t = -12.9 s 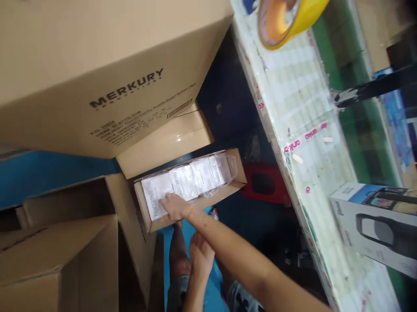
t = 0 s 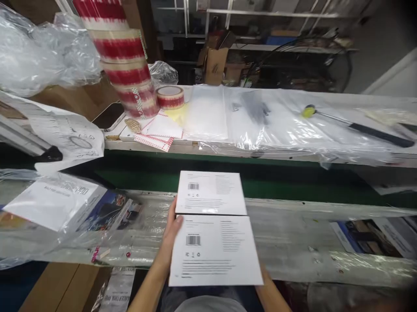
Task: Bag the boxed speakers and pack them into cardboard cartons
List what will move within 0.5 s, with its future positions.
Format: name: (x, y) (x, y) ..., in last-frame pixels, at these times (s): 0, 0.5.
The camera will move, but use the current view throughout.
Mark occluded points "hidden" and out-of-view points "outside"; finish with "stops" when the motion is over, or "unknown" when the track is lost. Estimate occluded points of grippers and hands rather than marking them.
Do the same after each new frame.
white speaker box: (210, 193) (200, 192)
white speaker box: (215, 250) (210, 242)

